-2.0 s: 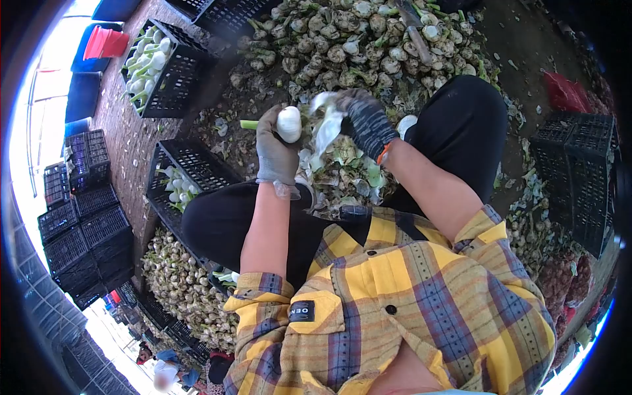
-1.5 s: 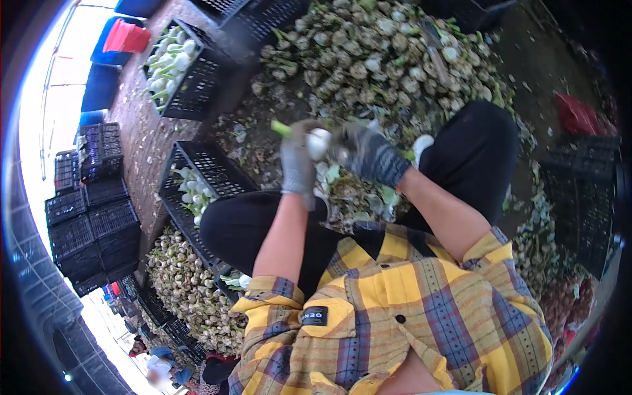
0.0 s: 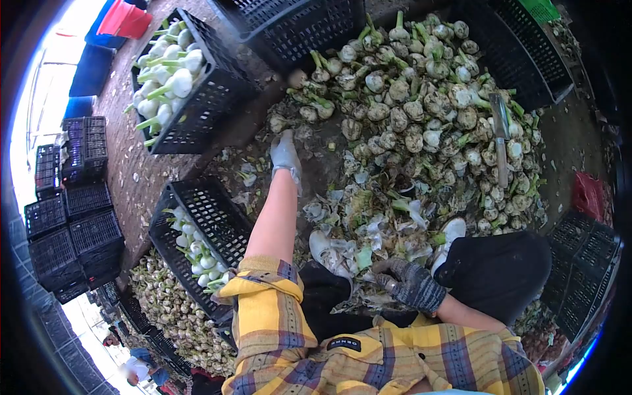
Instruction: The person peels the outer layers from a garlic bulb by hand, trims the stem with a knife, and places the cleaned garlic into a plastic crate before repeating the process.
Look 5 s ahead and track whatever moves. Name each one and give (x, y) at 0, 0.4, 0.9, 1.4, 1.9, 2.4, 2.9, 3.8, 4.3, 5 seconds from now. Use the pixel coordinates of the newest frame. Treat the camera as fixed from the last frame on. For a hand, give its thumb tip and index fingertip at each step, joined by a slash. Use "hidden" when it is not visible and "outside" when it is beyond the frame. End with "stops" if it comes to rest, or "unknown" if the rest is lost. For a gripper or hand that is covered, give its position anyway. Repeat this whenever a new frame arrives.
garlic bulb with green stem: (292, 118) (308, 111) (309, 122) (384, 172) (425, 294) (384, 303) (386, 305) (373, 316) (399, 320) (398, 309)
left hand: (287, 130)/(286, 131) (312, 117)/(295, 105) (316, 125)/(297, 119) (365, 156)/(378, 151) (420, 292)/(422, 264) (363, 303)/(375, 283) (364, 300)/(381, 281) (347, 318)/(358, 294) (379, 307)/(392, 285) (414, 316)/(389, 295)
right hand: (381, 281)/(377, 271) (389, 257)/(387, 249) (397, 256)/(391, 247) (431, 264)/(431, 250) (439, 291)/(434, 265) (404, 358)/(397, 347) (416, 315)/(409, 297) (402, 310)/(397, 295) (413, 316)/(403, 303) (416, 291)/(408, 278)

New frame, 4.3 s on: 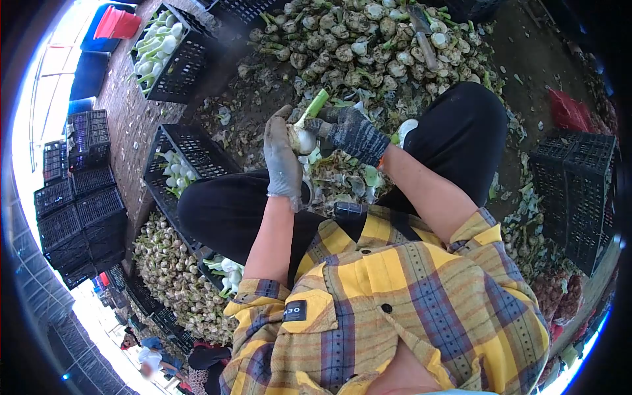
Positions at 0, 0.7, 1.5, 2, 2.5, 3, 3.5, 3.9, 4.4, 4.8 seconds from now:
garlic bulb with green stem: (302, 138) (301, 130) (312, 132) (311, 133) (305, 136) (286, 126) (273, 131) (298, 140) (296, 128) (294, 130)
left hand: (276, 119)/(291, 109) (314, 130)/(286, 111) (297, 123)/(308, 120) (296, 128)/(300, 119) (288, 126)/(300, 120) (271, 114)/(277, 110) (253, 118)/(268, 114) (283, 116)/(300, 119) (280, 117)/(284, 114) (270, 112)/(286, 111)
right hand: (309, 125)/(307, 128) (321, 118)/(319, 118) (327, 117)/(323, 117) (328, 119)/(322, 122) (327, 115)/(319, 117) (343, 99)/(332, 105) (315, 141)/(318, 128) (310, 127)/(305, 132) (320, 122)/(318, 119) (310, 126)/(305, 129)

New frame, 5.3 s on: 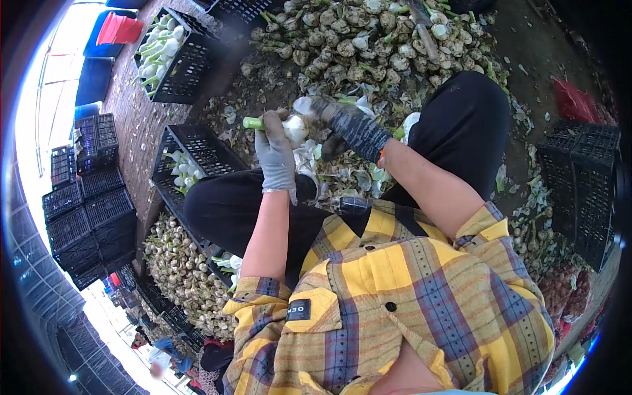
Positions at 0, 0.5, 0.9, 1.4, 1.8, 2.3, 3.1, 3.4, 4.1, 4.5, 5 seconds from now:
garlic bulb with green stem: (292, 128) (299, 130) (301, 125) (296, 129) (294, 129) (288, 131) (289, 121) (290, 113) (325, 96) (334, 87) (334, 85)
left hand: (271, 114)/(284, 113) (280, 114)/(292, 114) (283, 112)/(288, 111) (278, 109)/(281, 104) (276, 116)/(272, 107) (270, 116)/(282, 107) (274, 110)/(290, 102) (280, 106)/(296, 99) (307, 90)/(316, 91) (351, 92)/(336, 77) (350, 89)/(329, 77)
right hand: (313, 104)/(314, 123) (313, 126)/(314, 128) (319, 122)/(317, 117) (313, 120)/(312, 116) (339, 93)/(337, 94) (305, 132)/(296, 108) (302, 150)/(301, 145) (299, 121)/(307, 97) (315, 94)/(319, 94) (330, 76)/(352, 88) (419, 41)/(433, 29)

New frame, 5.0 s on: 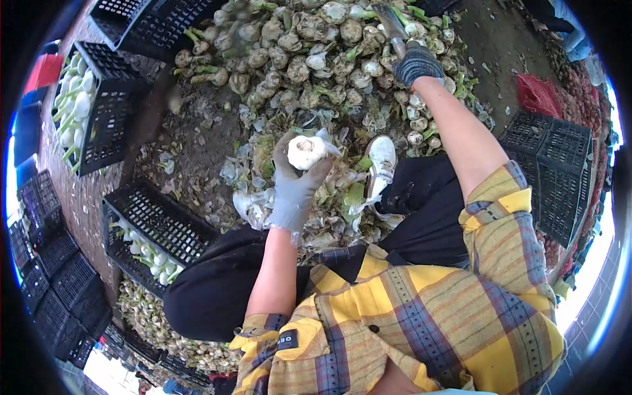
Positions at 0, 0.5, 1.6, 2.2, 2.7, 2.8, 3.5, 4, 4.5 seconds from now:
garlic bulb with green stem: (306, 151) (309, 182) (311, 202) (317, 202) (314, 202) (310, 226) (283, 181) (271, 167) (54, 152)
knife with wooden handle: (396, 38) (325, 134) (329, 206) (329, 206) (340, 197) (353, 174) (366, 89) (409, 27) (396, 17)
left hand: (331, 161)/(294, 136) (337, 198)/(301, 158) (341, 228)/(308, 182) (345, 233)/(314, 184) (342, 231)/(310, 187) (340, 234)/(304, 187) (295, 183)/(281, 168) (253, 155)/(268, 157) (41, 167)/(53, 143)
right hand: (395, 64)/(411, 46) (360, 186)/(350, 146) (361, 247)/(366, 220) (363, 250)/(365, 224) (371, 245)/(372, 217) (379, 238)/(382, 211) (377, 138)/(383, 125) (402, 40)/(402, 31) (366, 155)/(356, 141)

